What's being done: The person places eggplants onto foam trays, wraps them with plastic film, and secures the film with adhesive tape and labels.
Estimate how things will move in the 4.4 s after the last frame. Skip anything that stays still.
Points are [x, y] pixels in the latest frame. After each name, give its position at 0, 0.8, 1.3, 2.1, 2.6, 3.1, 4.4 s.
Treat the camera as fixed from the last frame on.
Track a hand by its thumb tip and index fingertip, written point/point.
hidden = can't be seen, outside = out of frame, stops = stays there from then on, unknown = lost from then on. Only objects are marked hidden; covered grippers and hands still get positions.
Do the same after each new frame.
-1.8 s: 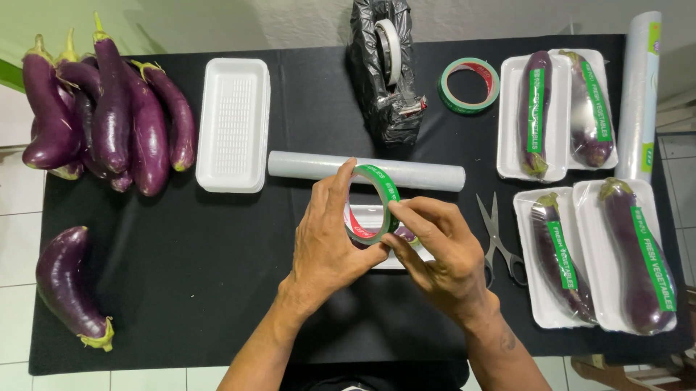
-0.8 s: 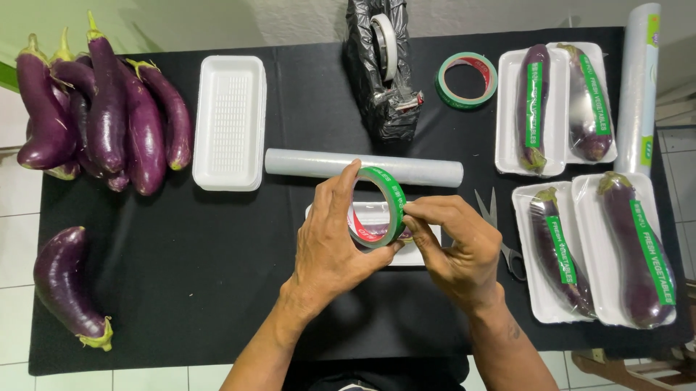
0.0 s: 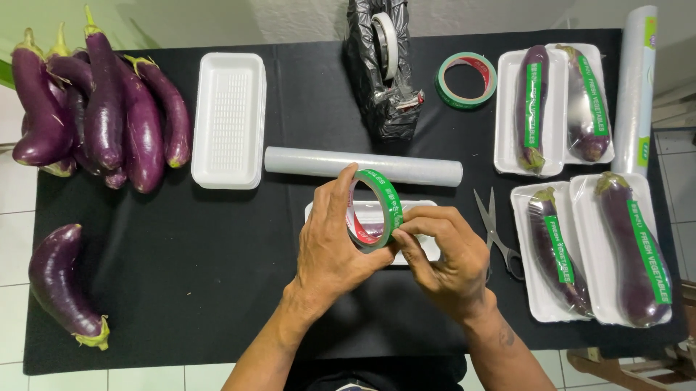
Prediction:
green printed tape roll: [374, 210] [368, 210] [374, 215] [378, 220] [377, 218] [387, 232] [389, 270]
left hand: [401, 244]/[354, 164] [388, 247]/[348, 162] [399, 251]/[352, 169] [404, 253]/[356, 174] [401, 252]/[355, 171] [397, 274]/[373, 191] [398, 328]/[395, 218]
right hand: [397, 230]/[404, 230] [394, 234]/[399, 213] [402, 238]/[406, 230] [407, 241]/[414, 219] [412, 233]/[415, 235] [416, 221]/[419, 226] [453, 211]/[459, 219]

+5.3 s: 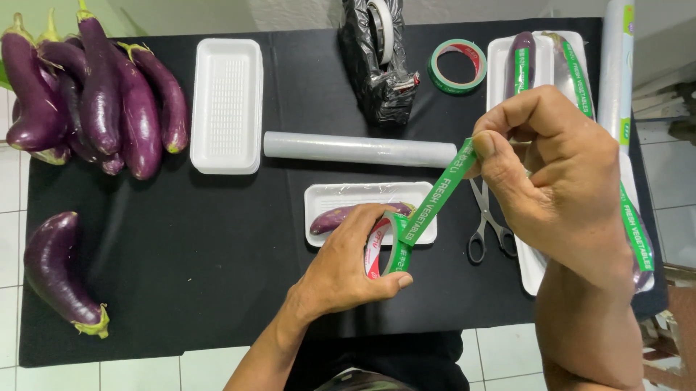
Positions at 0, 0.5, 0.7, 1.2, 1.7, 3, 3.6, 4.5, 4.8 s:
green printed tape roll: [387, 247] [390, 252] [387, 258] [396, 281] [395, 275] [363, 273] [376, 273] [380, 279] [384, 280]
black-handled scissors: [486, 217] [486, 217] [486, 217] [486, 217] [486, 217] [482, 234] [465, 282] [450, 267] [450, 264]
green FRESH VEGETABLES label strip: [439, 192] [439, 188] [432, 187] [417, 199] [416, 200] [373, 215] [403, 215] [407, 223] [407, 221]
left hand: [404, 280]/[405, 213] [408, 282]/[405, 215] [407, 290]/[405, 219] [414, 312]/[416, 231] [412, 305]/[420, 222] [387, 292]/[376, 208] [397, 299]/[409, 212] [401, 302]/[416, 215] [403, 304]/[417, 214]
right hand: [482, 135]/[487, 140] [480, 117]/[486, 123] [464, 121]/[469, 130] [422, 136]/[427, 151] [423, 143]/[428, 154] [486, 267]/[494, 246] [483, 325]/[442, 281] [468, 307]/[445, 269] [480, 285]/[444, 266]

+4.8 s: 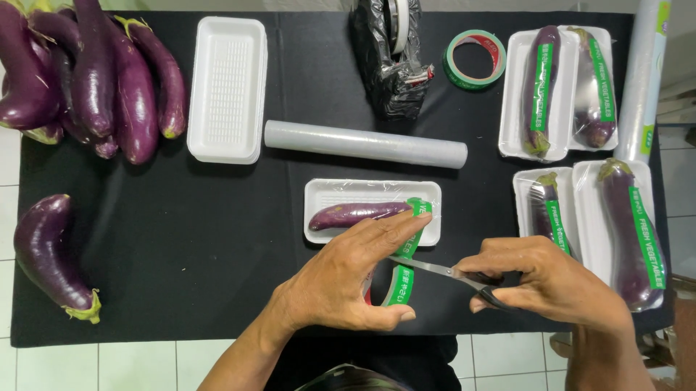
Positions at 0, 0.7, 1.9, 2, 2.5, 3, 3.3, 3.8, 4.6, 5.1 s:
green printed tape roll: [386, 286] [382, 248] [486, 72] stops
black-handled scissors: [457, 275] [508, 260] stops
green FRESH VEGETABLES label strip: [414, 227] [373, 174] [368, 219] [371, 229] [370, 240] [389, 228] [399, 223] [407, 237] [387, 221] [368, 217]
left hand: [404, 313]/[426, 220] [416, 286]/[380, 188] [348, 222]/[365, 178] [349, 230]/[375, 185] [344, 246]/[361, 201] [352, 236]/[367, 206] [358, 231]/[367, 222] [345, 232]/[335, 195] [388, 218]/[382, 225] [356, 205]/[360, 207]
right hand: [488, 300]/[449, 273] [457, 283]/[456, 259] [423, 188]/[384, 191] [409, 204]/[368, 217] [406, 236]/[401, 227] [437, 224]/[432, 215] [460, 212]/[448, 206] [465, 214]/[454, 222] [462, 215]/[442, 190] [380, 238]/[385, 177]

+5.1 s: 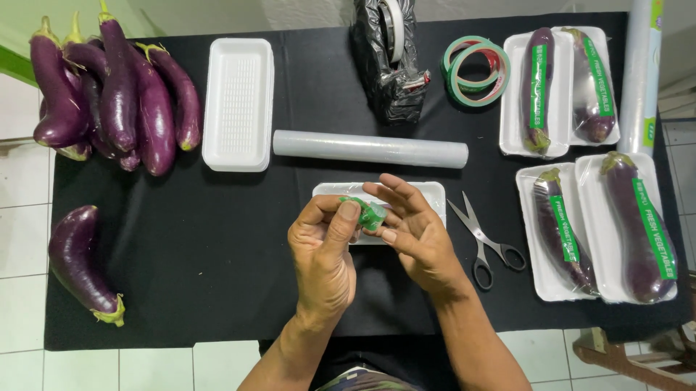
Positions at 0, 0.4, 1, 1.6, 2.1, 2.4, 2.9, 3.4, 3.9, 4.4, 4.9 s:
green FRESH VEGETABLES label strip: [368, 214] [361, 218] [366, 219] [384, 222] [385, 220] [380, 221] [378, 220] stops
left hand: [355, 202]/[359, 204] [337, 201]/[341, 203] [330, 205]/[328, 202] [335, 212]/[336, 214] [342, 217]/[340, 217] [337, 220]/[334, 222] stops
right hand: [381, 234]/[384, 177] [398, 226]/[382, 212] [406, 238]/[407, 231] [431, 229]/[430, 222] [429, 219]/[430, 212] [425, 216]/[423, 214] [419, 213]/[421, 214] stops

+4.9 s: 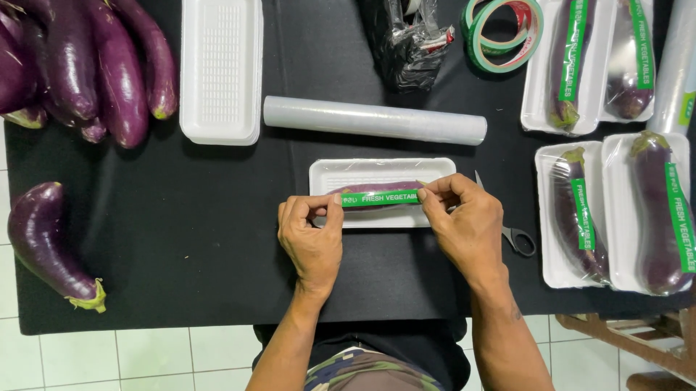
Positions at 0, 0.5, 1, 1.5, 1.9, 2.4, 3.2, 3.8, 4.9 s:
film-wrapped tray with slim eggplant: [383, 193] [383, 193] [383, 193] [383, 193] [379, 208] [508, 168] [634, 60] [623, 65] [623, 65]
green FRESH VEGETABLES label strip: [381, 198] [380, 199] [380, 199] [380, 199] [374, 213] [517, 161] [654, 40] [644, 50] [644, 50]
white foam tray: [221, 66] [221, 66] [221, 66] [221, 66] [221, 66] [221, 66] [221, 66] [221, 66] [332, 132]
left hand: [335, 198]/[332, 206] [323, 207]/[324, 187] [360, 238]/[353, 198] [338, 234]/[300, 193] [318, 224]/[300, 187] [344, 212]/[338, 180] [358, 215]/[363, 196] [265, 145]/[222, 122] [319, 217]/[262, 162]
right hand: [425, 194]/[426, 194] [458, 186]/[457, 174] [368, 246]/[383, 196] [461, 202]/[470, 178] [454, 198]/[443, 203] [602, 210]/[574, 196] [612, 124]/[629, 96] [361, 180]/[359, 179] [461, 152]/[427, 137]

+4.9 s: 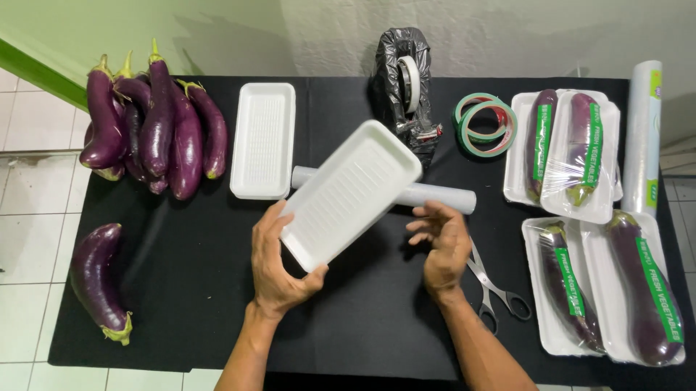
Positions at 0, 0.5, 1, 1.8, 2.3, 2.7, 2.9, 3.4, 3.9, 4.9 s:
white foam tray: [348, 197] [395, 273] [396, 270] [396, 270] [396, 270] [396, 270] [396, 270] [394, 270] [382, 283] [380, 277]
curved dark purple eggplant: [94, 279] [94, 279] [91, 267] [390, 270] [411, 250] [406, 256] [406, 261] [399, 261] [393, 276] [391, 268]
left hand: [332, 265]/[290, 217] [350, 304]/[357, 258] [118, 264]/[55, 266] [397, 294]/[379, 251] [382, 276]/[375, 232] [379, 279]/[365, 251] [380, 280]/[367, 251] [394, 301]/[391, 246] [385, 317]/[372, 260] [381, 315]/[375, 250]
right hand: [455, 219]/[427, 205] [445, 246]/[442, 247] [447, 233]/[447, 243] [396, 241]/[386, 251] [424, 268]/[441, 232] [421, 276]/[440, 246] [417, 281]/[440, 252] [400, 282]/[414, 245] [443, 231]/[447, 216] [463, 224]/[471, 205]

